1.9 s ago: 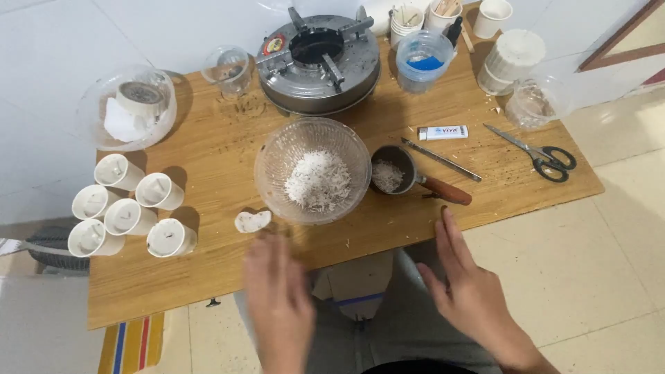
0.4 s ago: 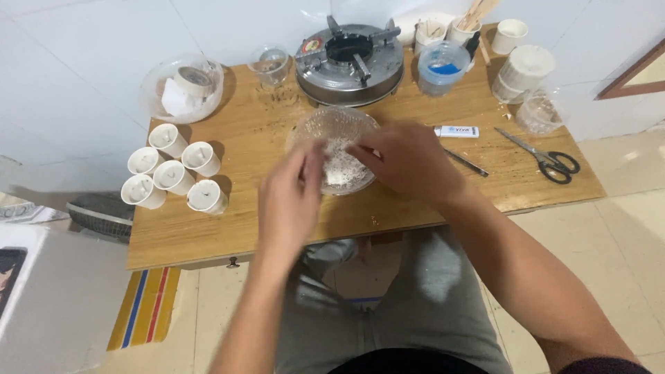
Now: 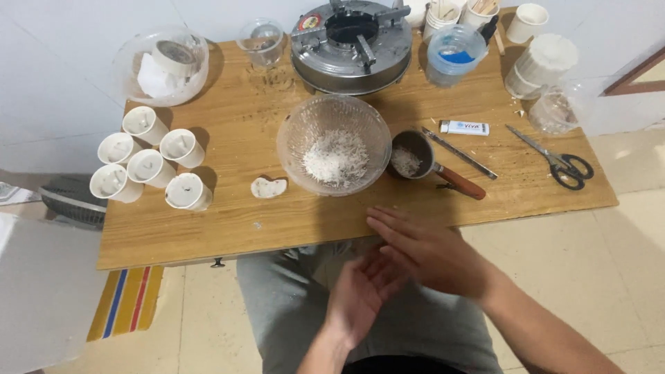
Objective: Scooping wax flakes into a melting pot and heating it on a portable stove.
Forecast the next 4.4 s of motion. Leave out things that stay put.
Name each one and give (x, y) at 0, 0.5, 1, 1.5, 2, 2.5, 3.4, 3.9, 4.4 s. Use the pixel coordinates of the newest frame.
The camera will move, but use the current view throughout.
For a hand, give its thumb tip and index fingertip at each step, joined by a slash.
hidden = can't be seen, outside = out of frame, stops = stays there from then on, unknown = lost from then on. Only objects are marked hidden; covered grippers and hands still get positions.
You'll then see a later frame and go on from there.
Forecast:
clear plastic bowl of wax flakes: (334, 145) (334, 145) (334, 145) (334, 145) (333, 141) (294, 124) (250, 95) stops
small metal melting pot with wooden handle: (412, 155) (412, 155) (412, 155) (412, 155) (411, 151) (403, 151) (344, 154) (311, 154) (315, 109)
slim metal craft knife: (460, 154) (460, 154) (460, 154) (460, 154) (460, 154) (460, 154) (460, 154) (460, 154) (469, 130)
left hand: (368, 257)/(383, 248) (354, 253)/(363, 238) (308, 174)/(335, 154) (363, 132)/(356, 114) (344, 208)/(359, 184) (315, 171)/(322, 157) (358, 206)/(375, 202) (322, 189)/(335, 198) (319, 144)/(335, 147)
right hand: (384, 252)/(368, 219) (390, 279)/(371, 250) (386, 212)/(370, 174) (459, 178)/(457, 162) (459, 179)/(457, 171) (443, 181)/(440, 166) (381, 194)/(380, 183) (429, 168)/(422, 165) (475, 150)/(474, 146)

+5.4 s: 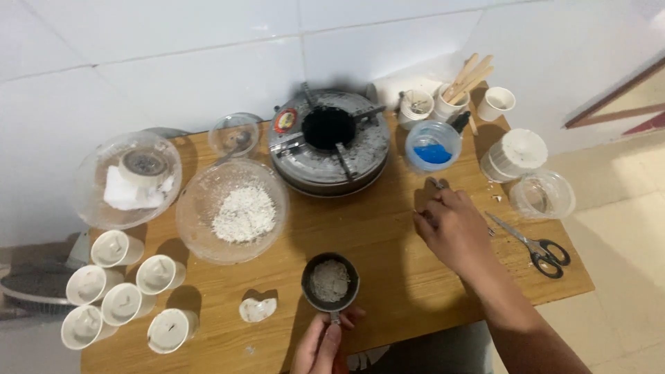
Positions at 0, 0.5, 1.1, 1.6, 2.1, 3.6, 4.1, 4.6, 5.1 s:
small metal melting pot with wooden handle: (330, 282) (321, 282) (316, 288) (308, 281) (328, 268) (387, 253) (383, 251) (384, 249) (392, 256)
white lighter: (449, 220) (449, 220) (449, 220) (449, 220) (438, 220) (392, 282) (396, 283) stops
left hand: (337, 322)/(348, 331) (326, 324)/(339, 332) (324, 328)/(337, 336) (306, 323)/(334, 316) (350, 315)/(338, 325) (357, 301)/(354, 301) (355, 297)/(346, 303) (351, 295)/(339, 309) (359, 300)/(348, 316)
right hand: (417, 217)/(426, 217) (415, 215)/(423, 212) (342, 99)/(346, 109) (383, 129)/(375, 122) (440, 233)/(438, 207) (394, 267)/(385, 284) (404, 281)/(399, 295) (395, 278)/(399, 295) (400, 278)/(391, 293)

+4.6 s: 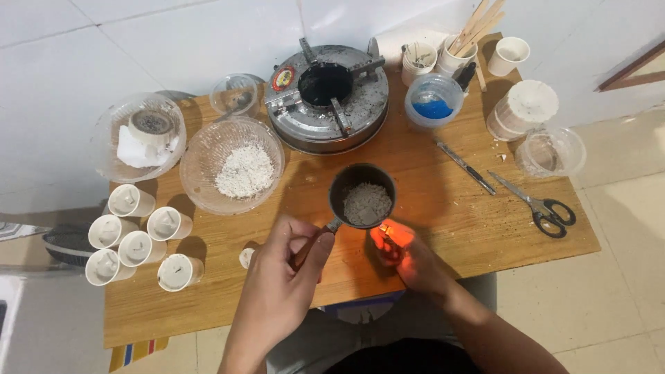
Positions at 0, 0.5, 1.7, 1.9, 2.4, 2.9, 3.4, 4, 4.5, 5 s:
small metal melting pot with wooden handle: (363, 195) (371, 203) (374, 216) (373, 215) (372, 216) (373, 216) (372, 217) (348, 220) stops
left hand: (327, 237)/(316, 250) (336, 243)/(325, 257) (339, 256)/(324, 269) (339, 255)/(324, 268) (339, 256)/(324, 270) (339, 256)/(324, 270) (338, 257)/(324, 270) (311, 260)/(306, 262) (304, 262)/(297, 263) (306, 262)/(299, 264)
right hand: (384, 232)/(387, 248) (390, 234)/(381, 248) (382, 248)/(386, 257) (385, 238)/(391, 249) (392, 234)/(393, 248) (388, 232)/(391, 246) (389, 236)/(396, 250) (387, 234)/(378, 253) (392, 236)/(382, 257) (393, 238)/(386, 257)

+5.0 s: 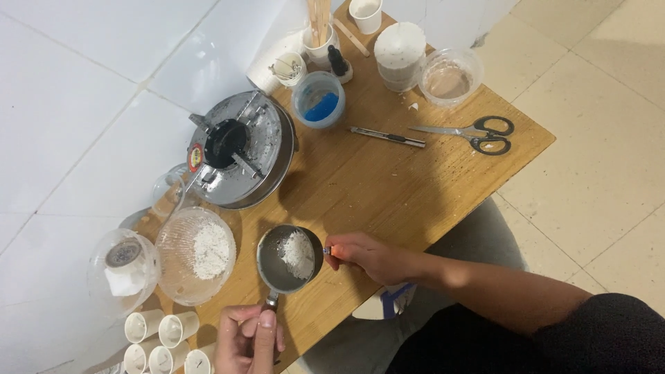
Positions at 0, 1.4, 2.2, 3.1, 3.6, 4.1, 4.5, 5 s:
small metal melting pot with wooden handle: (289, 259) (290, 259) (292, 262) (287, 264) (269, 263) (211, 295) (210, 300) (214, 303)
white lighter: (331, 250) (331, 256) (332, 250) (333, 258) (332, 260) (315, 272) (309, 277) (305, 285)
left hand: (268, 315)/(263, 320) (270, 316)/(266, 319) (272, 319)/(268, 321) (258, 316)/(260, 320) (234, 314)/(245, 322) (176, 353)/(194, 355) (172, 362)/(198, 345) (177, 362)/(191, 372)
right hand: (334, 249)/(341, 268) (332, 253)/(339, 273) (335, 248)/(339, 270) (335, 257)/(343, 275) (333, 258)/(338, 280) (301, 276)/(322, 289) (297, 282)/(300, 296) (293, 292)/(315, 297)

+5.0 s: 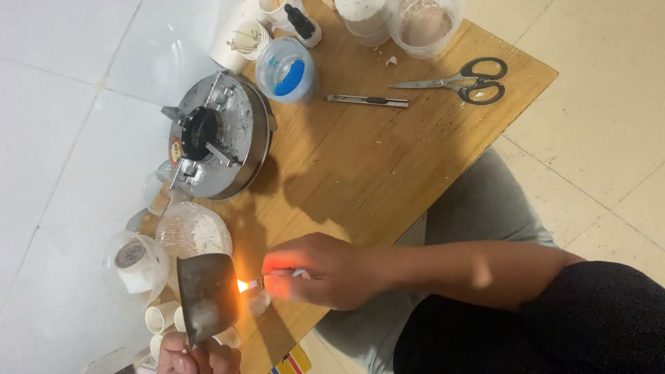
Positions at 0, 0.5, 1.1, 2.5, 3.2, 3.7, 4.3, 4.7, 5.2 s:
small metal melting pot with wooden handle: (209, 297) (212, 299) (214, 302) (237, 265) (278, 251) (278, 248) (280, 250) (279, 261) (276, 269)
white lighter: (285, 274) (283, 286) (281, 270) (317, 226) (378, 173) (382, 170) (378, 174) (380, 176) (378, 179)
left hand: (178, 357)/(194, 363) (187, 355)/outside (185, 361)/(197, 373) (223, 324)/(225, 329) (283, 302)/(283, 301) (286, 297)/(289, 299) (287, 303)/(285, 303) (290, 321)/(276, 314) (288, 330)/(272, 324)
right hand: (271, 283)/(298, 285) (271, 296)/(286, 304) (268, 280)/(276, 291) (322, 235)/(306, 234) (388, 188)/(359, 160) (389, 185)/(364, 154) (385, 185)/(360, 163) (387, 186)/(363, 163) (386, 191)/(361, 166)

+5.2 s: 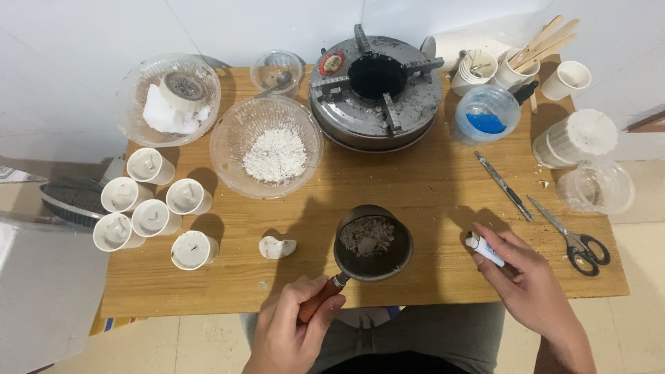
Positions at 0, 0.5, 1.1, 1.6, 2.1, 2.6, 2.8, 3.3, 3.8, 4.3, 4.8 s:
small metal melting pot with wooden handle: (372, 243) (361, 234) (337, 211) (332, 233) (327, 242) (332, 235) (332, 232) (289, 236) (226, 271) (208, 289) (206, 292)
white lighter: (486, 249) (481, 254) (455, 240) (437, 240) (437, 240) (437, 240) (437, 240) (437, 240) (437, 240) (448, 244) (458, 254)
round metal portable stove: (375, 91) (375, 91) (375, 91) (374, 93) (380, 93) (383, 81) (389, 93) (391, 157) (387, 164) stops
left hand: (338, 302)/(324, 284) (329, 279)/(326, 278) (312, 254)/(309, 261) (309, 278)/(307, 279) (304, 284)/(304, 289) (313, 276)/(314, 282) (315, 274)/(315, 278) (275, 288)/(277, 289) (215, 332)/(217, 330) (197, 348)/(200, 348) (197, 354)/(204, 351)
right hand: (478, 261)/(472, 226) (474, 269)/(468, 231) (446, 239)/(447, 218) (418, 118)/(411, 121) (412, 115)/(414, 110) (422, 115)/(417, 108) (431, 131)/(424, 119) (436, 197)/(429, 176) (467, 208)/(446, 214) (456, 257)/(457, 232) (281, 259)/(279, 236)

